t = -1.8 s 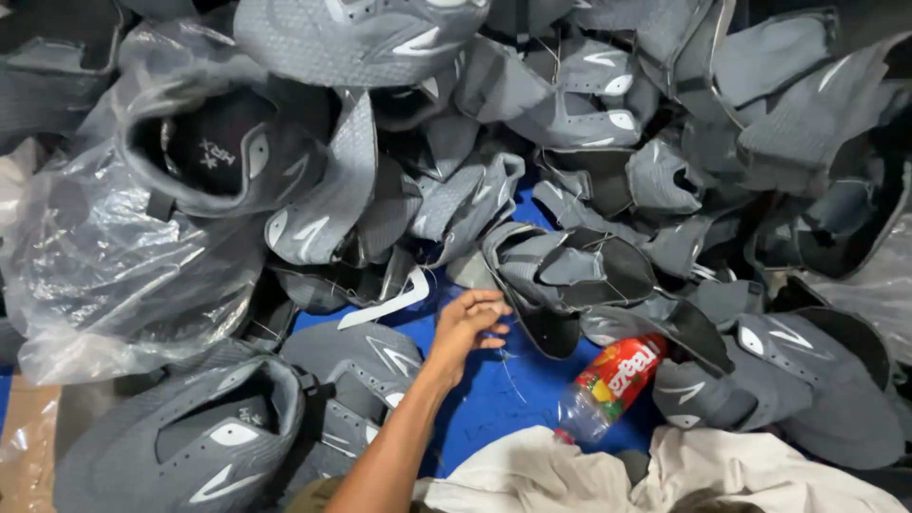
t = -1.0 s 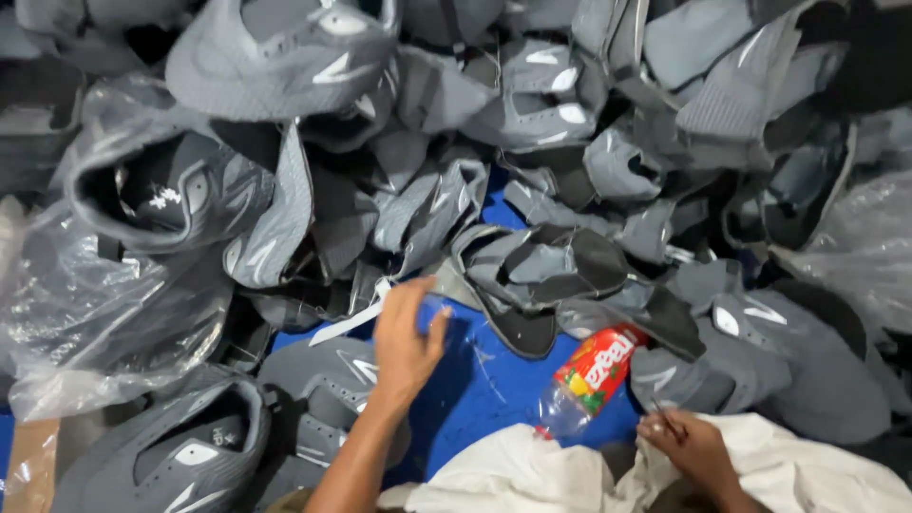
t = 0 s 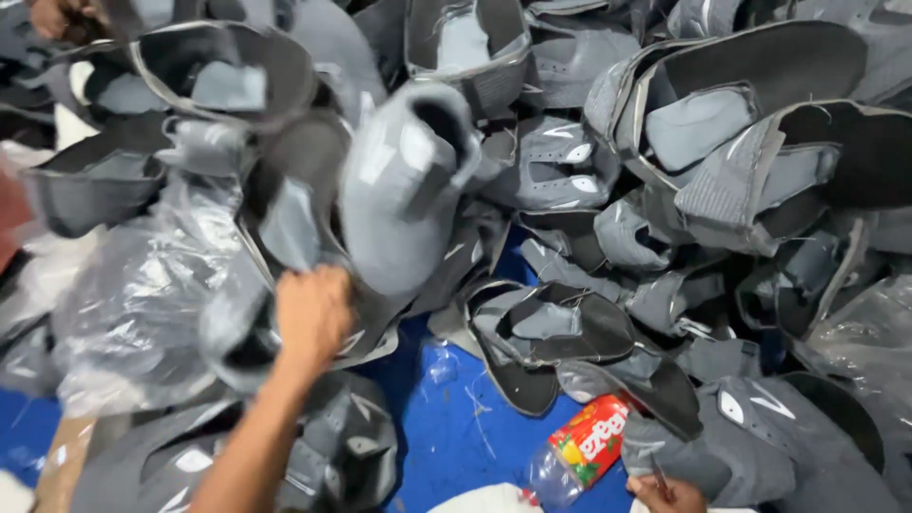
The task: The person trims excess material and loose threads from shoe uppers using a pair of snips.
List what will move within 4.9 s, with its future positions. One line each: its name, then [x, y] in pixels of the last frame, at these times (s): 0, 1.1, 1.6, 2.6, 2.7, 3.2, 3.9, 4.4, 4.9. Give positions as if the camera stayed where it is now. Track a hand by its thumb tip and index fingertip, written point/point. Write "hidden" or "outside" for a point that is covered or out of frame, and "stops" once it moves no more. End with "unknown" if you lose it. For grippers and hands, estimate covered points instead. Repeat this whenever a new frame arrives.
red-handled thread snips: [661, 482] hidden hidden [571, 459] [576, 465] [589, 435] [578, 423] outside [538, 466]
gray shoe upper: hidden outside [492, 460] [484, 495] [487, 479] [503, 464] [509, 466] [518, 459] [514, 459]
gray shoe upper: hidden outside outside [533, 338] stops
gray shoe upper: hidden hidden hidden [433, 431] [465, 397] stops
gray shoe upper: hidden [379, 497] [338, 482] [336, 474] stops
gray shoe upper: hidden [361, 396] [377, 372] stops
left hand: [344, 291]/[341, 290] outside [438, 479]/[447, 426] [441, 484]/[429, 458] [464, 506]/[434, 465] [482, 439]/[488, 422] [517, 461]/[536, 433] [521, 430]/[520, 438] [522, 430]/[521, 442]
right hand: [635, 483]/[636, 484] outside/[651, 496] [685, 492]/[680, 473] [542, 464]/[549, 462] [548, 467]/[555, 459] [551, 446]/[560, 437] [538, 430]/[532, 409] outside/[566, 498] [545, 485]/[552, 463]

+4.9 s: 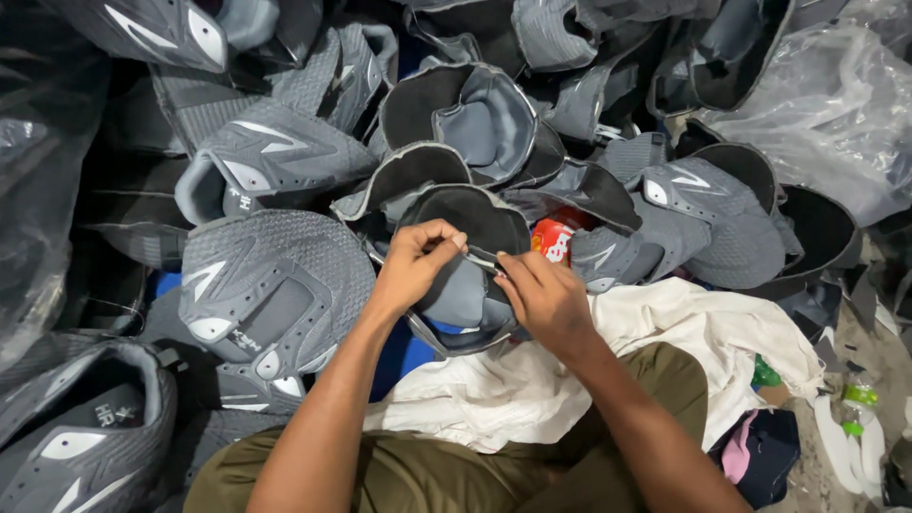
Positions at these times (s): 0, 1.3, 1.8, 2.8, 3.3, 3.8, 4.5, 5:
red-handled thread snips: [487, 264] [491, 305] [491, 280] [551, 243] [537, 313] [522, 389] [498, 332] [493, 328]
gray shoe upper: [459, 271] [464, 277] [468, 275] [465, 273] [466, 303] [474, 341] [468, 347] [465, 346]
gray shoe upper: [403, 178] [403, 178] [403, 178] [403, 178] [404, 216] [412, 251] stops
left hand: [461, 240]/[462, 252] [435, 259]/[425, 251] [443, 255]/[433, 254] [417, 215]/[414, 218] [419, 224]/[415, 251] [460, 352]/[456, 297] [458, 357]/[468, 306] [459, 357]/[466, 303]
right hand: [498, 279]/[502, 255] [476, 305]/[493, 288] [485, 297]/[513, 288] [527, 243]/[544, 232] [533, 342]/[522, 328] [513, 391]/[512, 373] [490, 345]/[515, 340] [482, 341]/[509, 332]

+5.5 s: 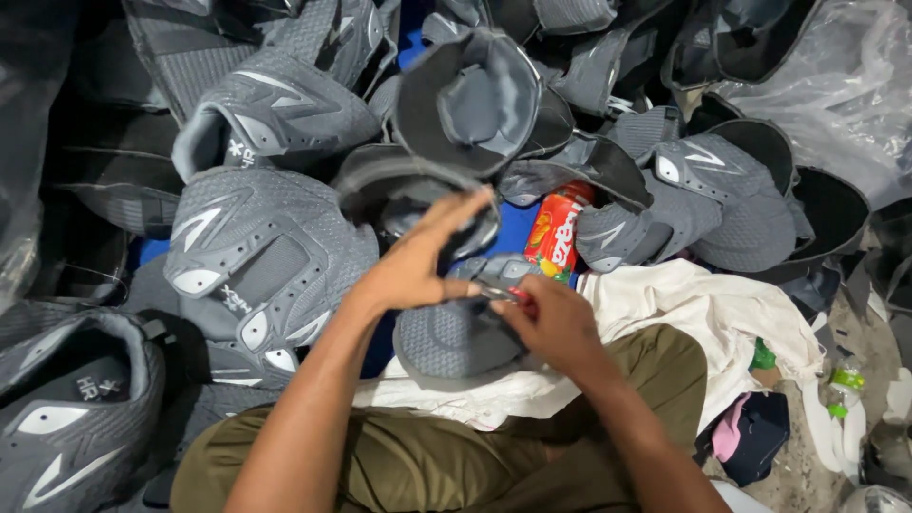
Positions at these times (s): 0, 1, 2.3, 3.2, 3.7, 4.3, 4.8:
red-handled thread snips: [506, 294] [657, 275] [560, 189] [581, 191] [539, 185] [532, 181] [520, 154]
gray shoe upper: [463, 325] [529, 268] [464, 204] [460, 184] [449, 160] stops
gray shoe upper: [416, 200] [407, 161] stops
left hand: [470, 303]/[492, 211] [455, 240]/[475, 251] [417, 221]/[429, 169] [425, 221]/[433, 171] [452, 220]/[455, 182] [454, 216]/[462, 193] [460, 218]/[469, 196]
right hand: [497, 308]/[524, 305] [608, 296]/[646, 276] [540, 204]/[571, 192] [560, 199]/[583, 205] [532, 206]/[553, 184] [529, 201]/[549, 176] [521, 177]/[537, 156]

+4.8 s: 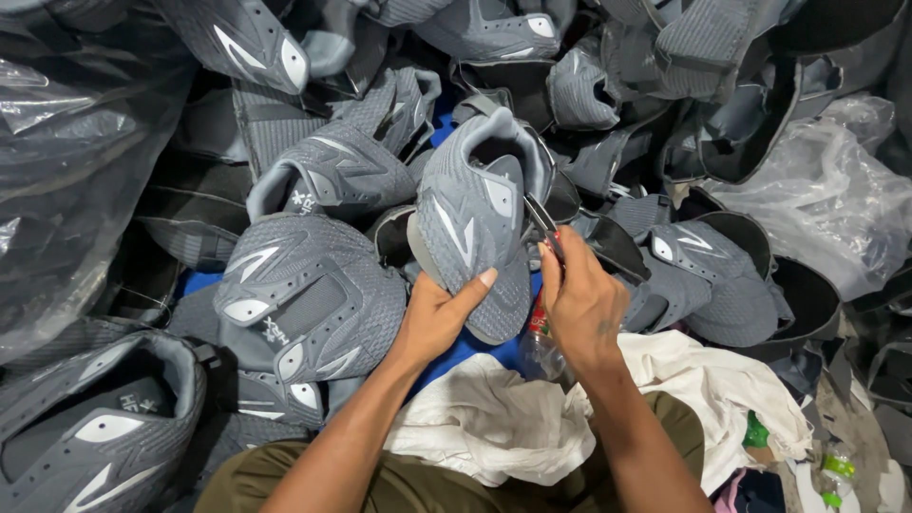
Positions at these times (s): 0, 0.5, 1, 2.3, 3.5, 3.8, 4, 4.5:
red-handled thread snips: [544, 228] [557, 239] [556, 251] [570, 249] [648, 291] [647, 299] [645, 305] [642, 322]
gray shoe upper: [477, 225] [485, 232] [479, 226] [485, 235] [536, 244] [495, 231] [465, 229] [465, 239]
left hand: [489, 279]/[496, 260] [492, 282]/[498, 266] [486, 278]/[491, 261] [484, 281]/[487, 254] [498, 286]/[462, 264] [497, 300]/[464, 227] [476, 285]/[461, 245] [466, 302]/[468, 270]
right hand: [544, 247]/[559, 231] [552, 256]/[570, 238] [550, 269]/[569, 249] [564, 265]/[573, 259] [615, 274]/[620, 268] [541, 295]/[544, 308] [521, 293]/[523, 309] [588, 311]/[580, 322]

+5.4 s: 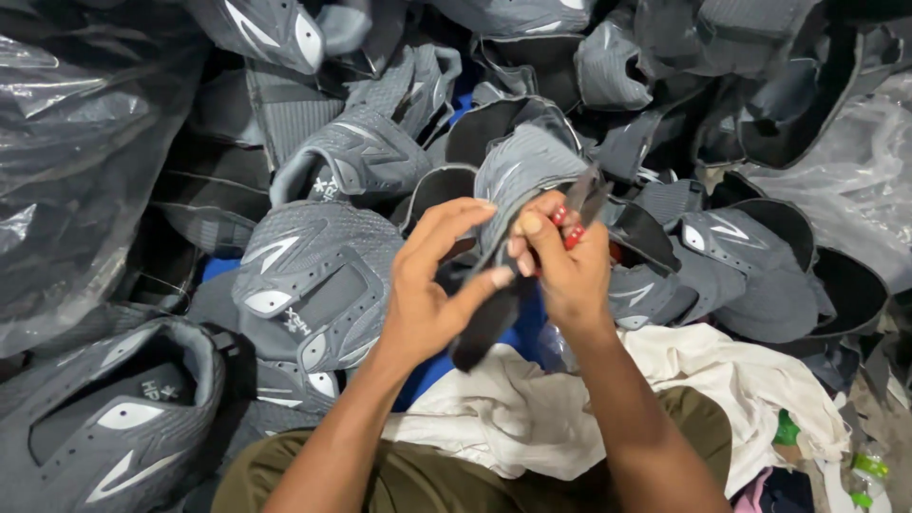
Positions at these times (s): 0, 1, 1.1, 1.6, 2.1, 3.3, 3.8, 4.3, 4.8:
red-handled thread snips: [579, 211] [508, 241] [503, 261] [449, 234] [431, 232] [482, 233] [497, 231] [636, 287] [632, 280]
gray shoe upper: [516, 228] [487, 232] [488, 228] [489, 220] [494, 215] [495, 222] [499, 219] [521, 269] [519, 308]
left hand: [511, 287]/[486, 207] [419, 214]/[421, 206] [417, 213]/[419, 209] [390, 211]/[397, 221] [399, 212]/[396, 224] [363, 202]/[375, 210] [447, 223]/[441, 199] [435, 223]/[438, 197] [455, 232]/[454, 208]
right hand: [530, 214]/[523, 229] [475, 257]/[494, 237] [479, 270]/[490, 251] [439, 261]/[474, 240] [422, 250]/[453, 242] [445, 239]/[468, 225] [470, 221]/[467, 211] [582, 283]/[614, 237] [585, 292]/[582, 292]

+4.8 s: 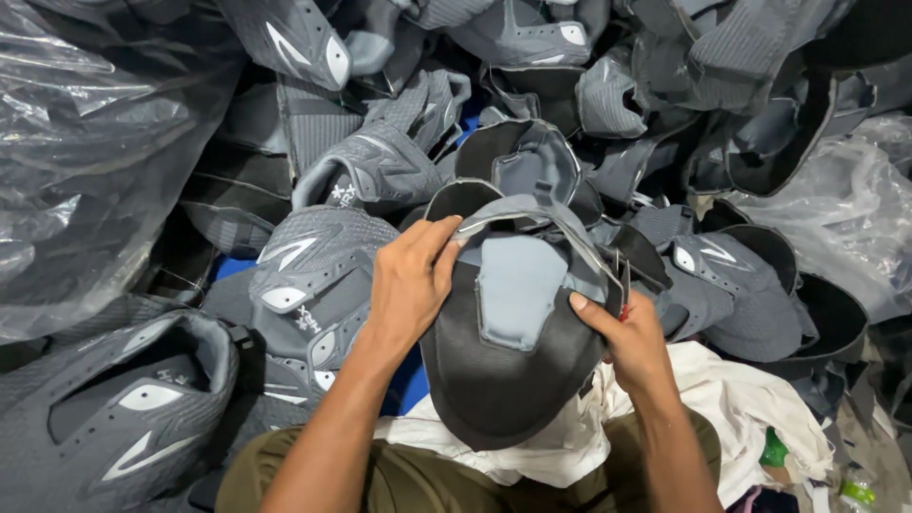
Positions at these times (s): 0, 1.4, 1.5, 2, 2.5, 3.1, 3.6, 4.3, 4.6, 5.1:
red-handled thread snips: [623, 289] [613, 273] [614, 270] [563, 267] [595, 234] [646, 276] [645, 249] [580, 286] [582, 290] [590, 292]
gray shoe upper: [516, 313] [519, 353] [518, 354] [511, 358] [510, 365] [522, 276] [467, 208] [455, 209] [464, 213] [475, 222]
left hand: [457, 240]/[456, 218] [469, 253]/[476, 230] [469, 255]/[477, 232] [470, 260]/[477, 237] [471, 260]/[482, 245] [447, 240]/[428, 187] [424, 233]/[425, 213] [404, 235]/[413, 209] [407, 241]/[419, 220] [417, 246]/[433, 229]
right hand: [579, 300]/[576, 301] [581, 263]/[586, 271] [583, 259]/[588, 269] [531, 274]/[544, 232] [553, 221]/[558, 220] [601, 276]/[591, 261] [608, 240]/[592, 230] [594, 264]/[564, 267] [591, 255]/[573, 266] [598, 250]/[580, 254]

